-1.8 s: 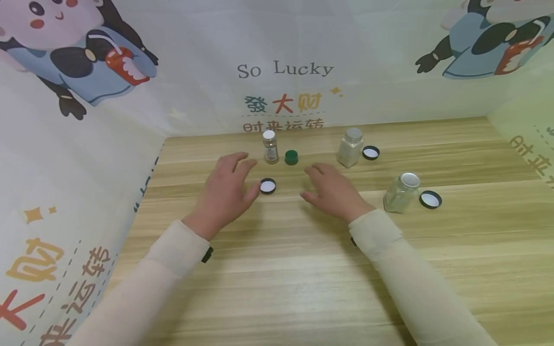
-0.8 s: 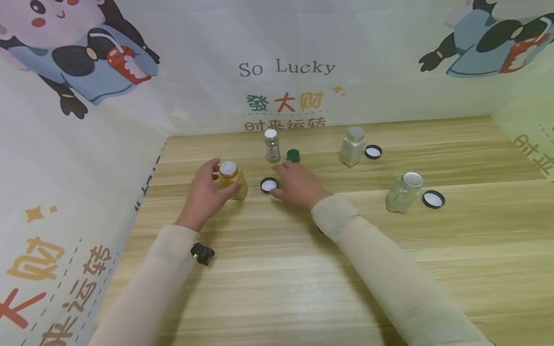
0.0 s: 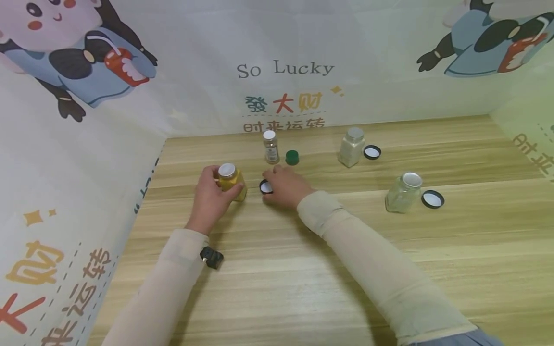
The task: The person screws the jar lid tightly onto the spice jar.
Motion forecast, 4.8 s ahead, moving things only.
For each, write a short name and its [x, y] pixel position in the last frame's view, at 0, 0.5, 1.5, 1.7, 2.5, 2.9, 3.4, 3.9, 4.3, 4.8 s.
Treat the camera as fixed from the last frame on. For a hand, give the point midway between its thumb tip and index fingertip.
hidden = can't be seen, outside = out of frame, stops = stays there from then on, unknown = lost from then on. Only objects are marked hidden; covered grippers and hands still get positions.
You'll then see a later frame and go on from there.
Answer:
yellow spice jar: [232, 182] [232, 181] [232, 181] [234, 180] [240, 182] stops
black jar lid: [267, 186] [267, 188] [269, 179] [268, 177] [265, 166] [266, 165] [264, 166] [262, 162] [265, 160] [267, 161]
left hand: [229, 176] [229, 178] [229, 178] [232, 178] [236, 179] stops
right hand: [259, 186] [260, 188] [262, 181] [261, 178] [258, 167] [260, 166] [258, 168] [254, 164] [257, 159] [257, 159]

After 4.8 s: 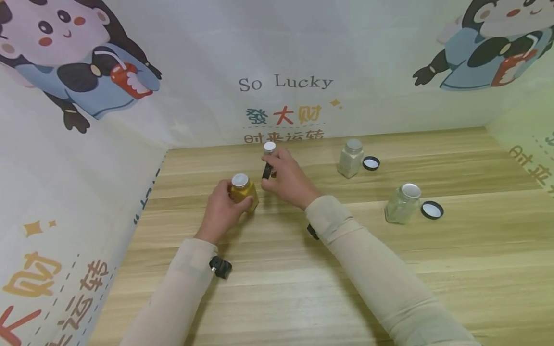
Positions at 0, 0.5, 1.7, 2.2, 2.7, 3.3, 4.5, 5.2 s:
black jar lid: [267, 170] [264, 167] [248, 175] [244, 179] stops
right hand: [258, 169] [255, 168] [241, 176] [238, 180] stops

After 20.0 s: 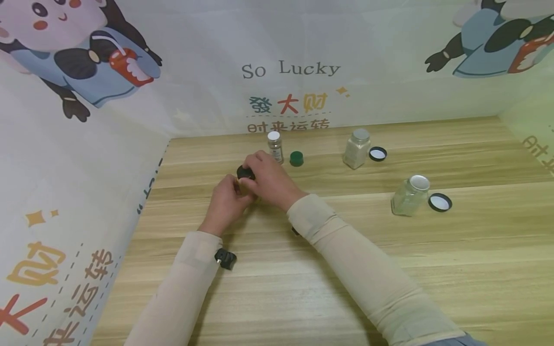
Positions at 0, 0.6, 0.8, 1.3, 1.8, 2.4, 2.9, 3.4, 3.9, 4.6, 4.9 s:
green bottle cap: [296, 158] [296, 158] [296, 158] [296, 158] [296, 158] [296, 158] [297, 158] [297, 158] [297, 158] [300, 141] [297, 136]
left hand: [244, 191] [245, 189] [246, 187] [243, 187] [240, 188] [255, 153] [274, 144] [272, 144] [273, 147] [276, 151] [276, 151]
right hand: [239, 174] [242, 171] [250, 166] [269, 164] [291, 161] [295, 156] [292, 153] [289, 153] [289, 159] [290, 144] [287, 139]

